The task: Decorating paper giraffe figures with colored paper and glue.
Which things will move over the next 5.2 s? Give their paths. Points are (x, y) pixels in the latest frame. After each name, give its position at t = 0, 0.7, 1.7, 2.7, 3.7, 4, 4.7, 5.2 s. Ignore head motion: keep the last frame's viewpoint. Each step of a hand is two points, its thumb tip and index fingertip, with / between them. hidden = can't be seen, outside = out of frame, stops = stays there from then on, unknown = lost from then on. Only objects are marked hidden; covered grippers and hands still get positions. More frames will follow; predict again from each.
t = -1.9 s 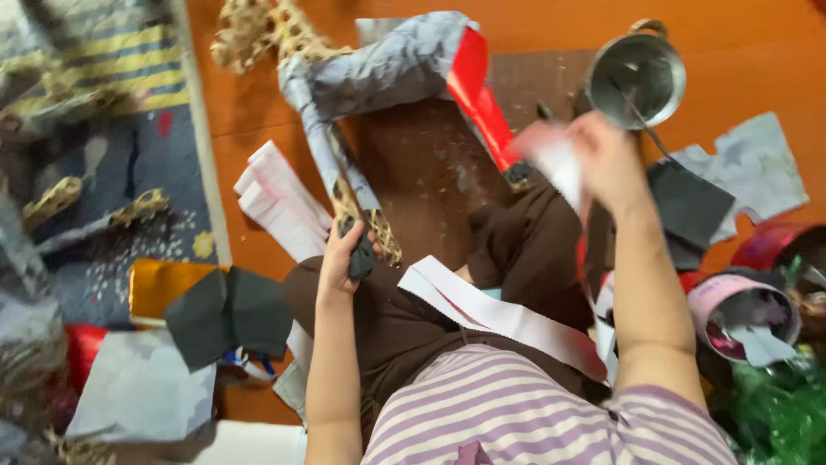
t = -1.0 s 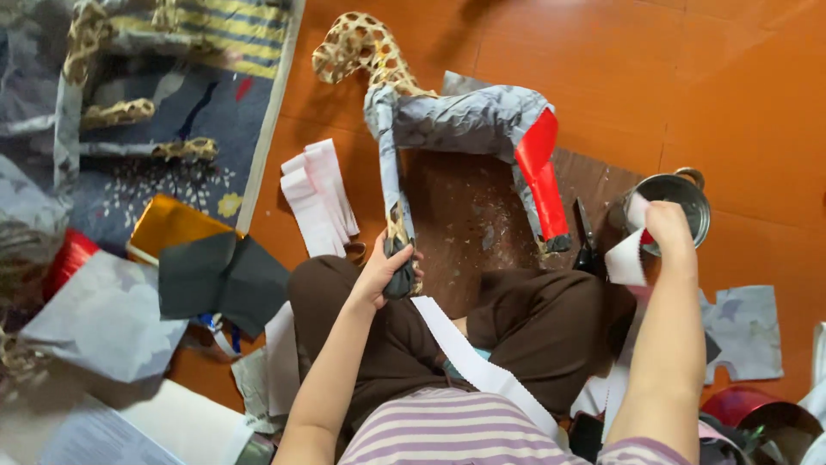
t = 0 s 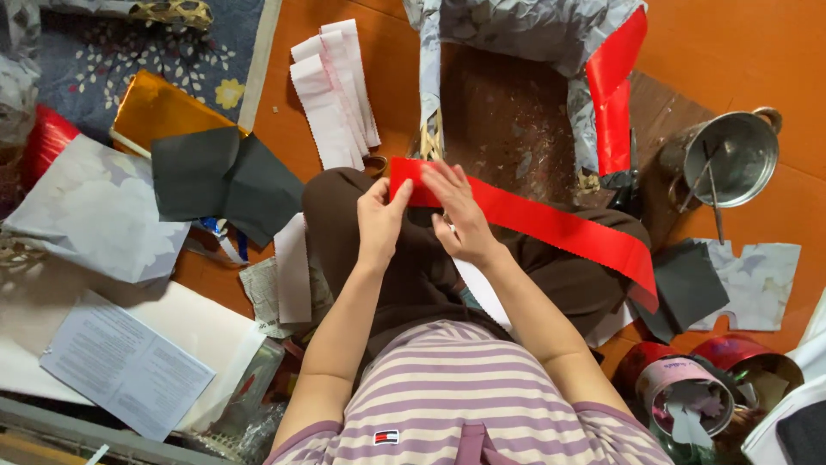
paper-covered woven bamboo giraffe figure: (503, 21) (514, 31) (518, 27) (524, 15) (506, 11) (502, 9) (520, 9) (522, 6)
red paper strip with white back: (536, 220) (547, 198) (550, 208) (381, 133) (425, 139) (417, 132) (373, 114) (483, 139)
left hand: (407, 182)/(412, 186) (402, 183)/(404, 191) (449, 193)/(417, 157) (363, 102)/(317, 67) (427, 165)/(388, 124) (420, 164)/(386, 125) (347, 77)/(294, 28) (436, 125)/(406, 91)
right hand: (439, 214)/(423, 181) (461, 191)/(454, 187) (458, 205)/(452, 225) (419, 157)/(431, 139) (436, 164)/(430, 172) (420, 139)/(408, 140) (407, 130)/(416, 113) (448, 131)/(437, 141)

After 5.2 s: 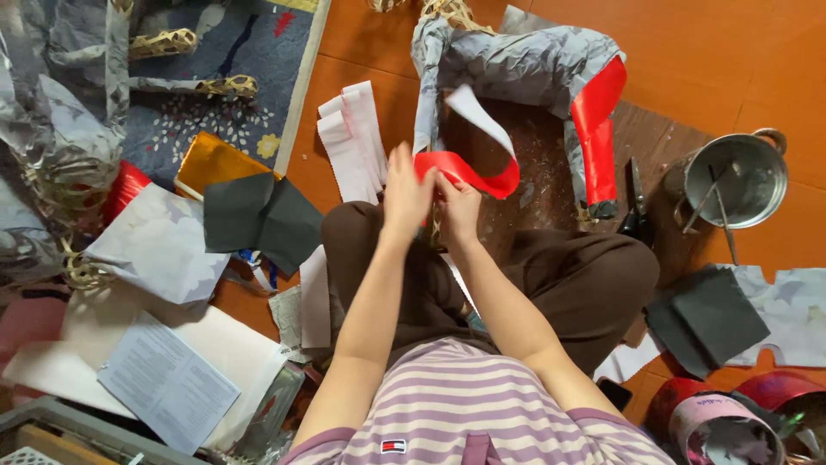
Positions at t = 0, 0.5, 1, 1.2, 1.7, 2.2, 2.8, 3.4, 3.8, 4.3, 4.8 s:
paper-covered woven bamboo giraffe figure: (501, 65) (503, 69) (505, 63) (502, 80) (503, 99) (507, 77) (515, 84) (518, 91) (516, 92) (523, 91) (530, 88)
red paper strip with white back: (478, 178) (440, 179) (406, 179) (413, 180) (428, 179) (441, 171) (435, 206) (445, 178) (439, 186) (438, 216) (447, 211)
left hand: (432, 168)/(404, 141) (434, 187)/(419, 174) (440, 192)/(403, 155) (444, 193)/(391, 152) (486, 141)/(474, 83) (444, 178)/(432, 169) (450, 192)/(417, 150) (440, 145)/(408, 116) (455, 163)/(431, 136) (465, 180)/(430, 132) (467, 126)/(462, 84)
right hand: (447, 173)/(438, 183) (458, 183)/(446, 188) (425, 146)/(418, 145) (428, 154)/(425, 151) (443, 175)/(443, 158) (457, 165)/(451, 171) (426, 154)/(423, 153) (455, 151)/(447, 159) (454, 166)/(457, 186) (435, 136)/(429, 143) (453, 134)/(454, 124)

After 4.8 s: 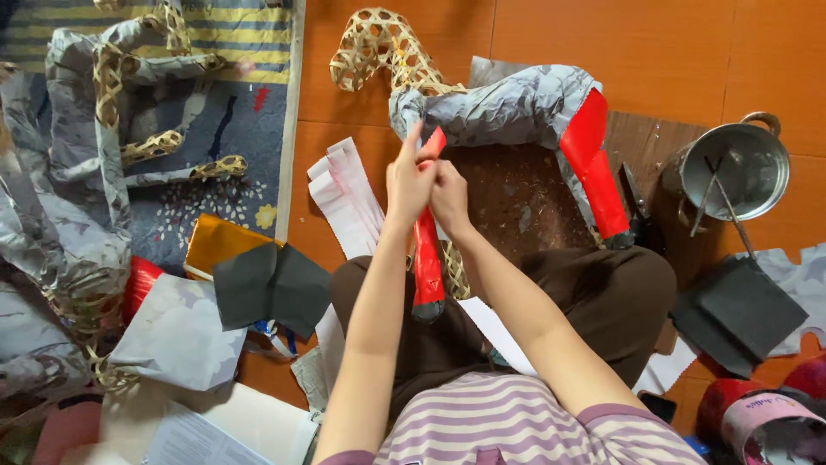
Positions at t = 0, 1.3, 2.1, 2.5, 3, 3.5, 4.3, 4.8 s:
paper-covered woven bamboo giraffe figure: (484, 114) (477, 124) (473, 116) (468, 113) (468, 115) (466, 119) (476, 125) (467, 144)
red paper strip with white back: (427, 245) (424, 248) (409, 229) (410, 225) (425, 225) (431, 223) (439, 251) (417, 299)
thin glue applicator stick: (705, 199) (705, 199) (713, 183) (690, 204) (483, 183) (402, 229) (495, 100) (483, 95)
left hand: (429, 162)/(418, 123) (399, 174)/(415, 171) (395, 160)/(411, 167) (385, 152)/(409, 155) (372, 164)/(404, 154) (377, 160)/(405, 146) (431, 186)/(402, 162) (453, 94)/(454, 73)
right hand: (420, 171)/(419, 161) (416, 185)/(440, 144) (677, 210)/(701, 200) (701, 226)/(696, 211) (537, 228)/(523, 199) (436, 255)/(424, 226) (522, 114)/(514, 106) (522, 102)/(517, 103)

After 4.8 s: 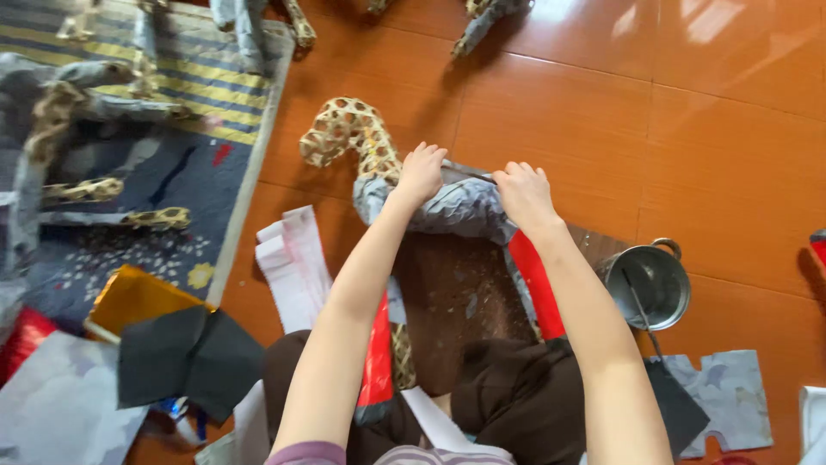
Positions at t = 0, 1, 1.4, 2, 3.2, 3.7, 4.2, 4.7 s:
paper-covered woven bamboo giraffe figure: (445, 209) (447, 190) (437, 216) (394, 242) (309, 182) (380, 204) (427, 193) (413, 183)
red paper strip with white back: (379, 349) (376, 331) (357, 357) (328, 397) (389, 313) (482, 314) (516, 293) (498, 284)
thin glue applicator stick: (472, 172) (632, 212) (636, 307) hidden (627, 281) stops
black paper sheet: (678, 407) (678, 407) (678, 407) (678, 407) (678, 407) (678, 407) (678, 407) (681, 389)
left hand: (440, 165)/(443, 149) (434, 179)/(437, 180) (469, 196)/(447, 167) (454, 208)/(448, 169) (416, 275)/(396, 237) (399, 279)/(405, 261) (411, 294)/(411, 274) (402, 297)/(400, 281)
right hand: (503, 183)/(498, 183) (659, 260)/(662, 251) (647, 341)/(654, 333) (418, 314)/(412, 293) (533, 316)/(528, 305) (594, 357)/(587, 365) (624, 378)/(626, 387) (602, 373)/(621, 379)

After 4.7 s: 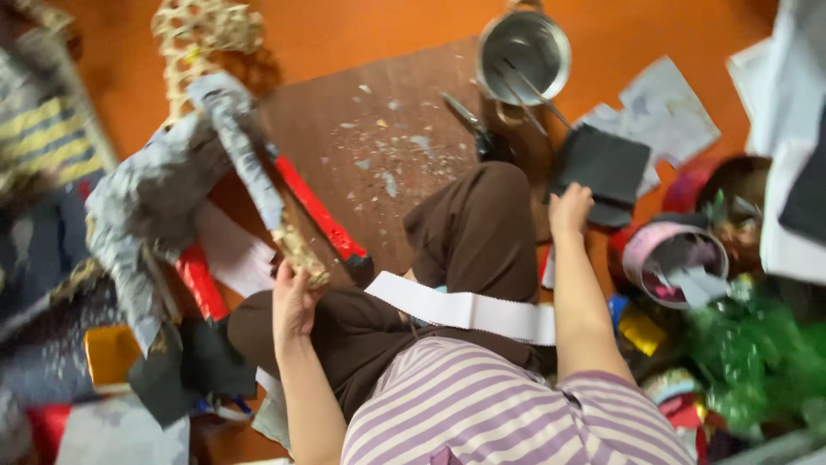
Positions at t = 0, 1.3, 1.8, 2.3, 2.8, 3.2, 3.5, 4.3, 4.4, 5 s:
paper-covered woven bamboo giraffe figure: (165, 174) (181, 172) (185, 176) (196, 173) (172, 143) (172, 143) (172, 143) (172, 143) (172, 143) (192, 142)
red paper strip with white back: (318, 209) (344, 212) (336, 200) (370, 223) (336, 174) stops
black paper sheet: (603, 165) (551, 198) hidden hidden hidden outside (243, 400) (260, 312) (287, 288) (205, 320)
left hand: (305, 266)/(301, 252) (317, 289)/(322, 282) (319, 286)/(326, 279) (323, 285)/(329, 277) (328, 287)/(325, 269) (340, 322)/(341, 303) (299, 284)/(300, 279) (298, 270)/(316, 255) (305, 268)/(317, 251) (297, 273)/(317, 244)

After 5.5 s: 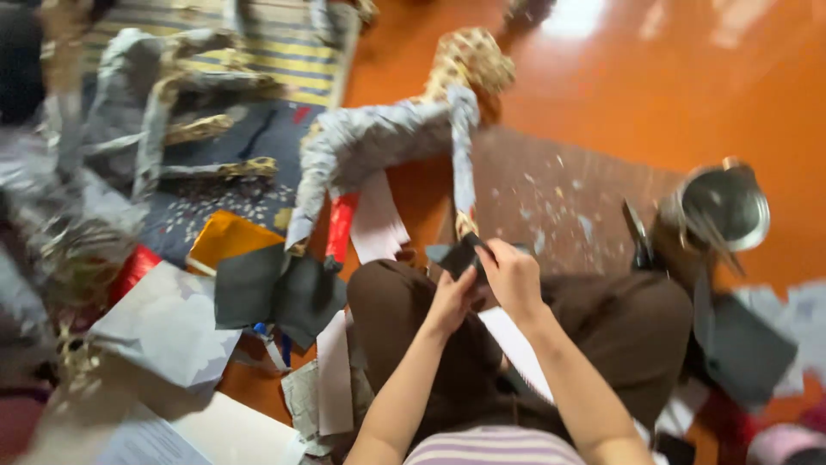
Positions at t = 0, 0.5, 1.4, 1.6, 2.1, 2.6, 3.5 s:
paper-covered woven bamboo giraffe figure: (387, 133) (407, 133) (414, 127) (415, 128) (404, 136) (405, 131) (412, 140)
red paper strip with white back: (472, 213) (474, 202) (483, 200) (483, 202) (475, 205) (473, 198) (481, 204)
black paper sheet: (461, 257) (470, 271) (493, 265) (488, 272) (480, 270) (471, 271) (480, 280)
left hand: (472, 268)/(474, 256) (474, 258)/(468, 235) (486, 256)/(491, 248) (486, 256)/(491, 250) (475, 257)/(488, 247) (475, 249)/(486, 246) (485, 261)/(488, 261)
right hand: (481, 248)/(486, 248) (475, 260)/(478, 248) (507, 273)/(516, 259) (498, 260)/(503, 257) (492, 270)/(494, 237) (478, 262)/(475, 244) (502, 253)/(511, 223)

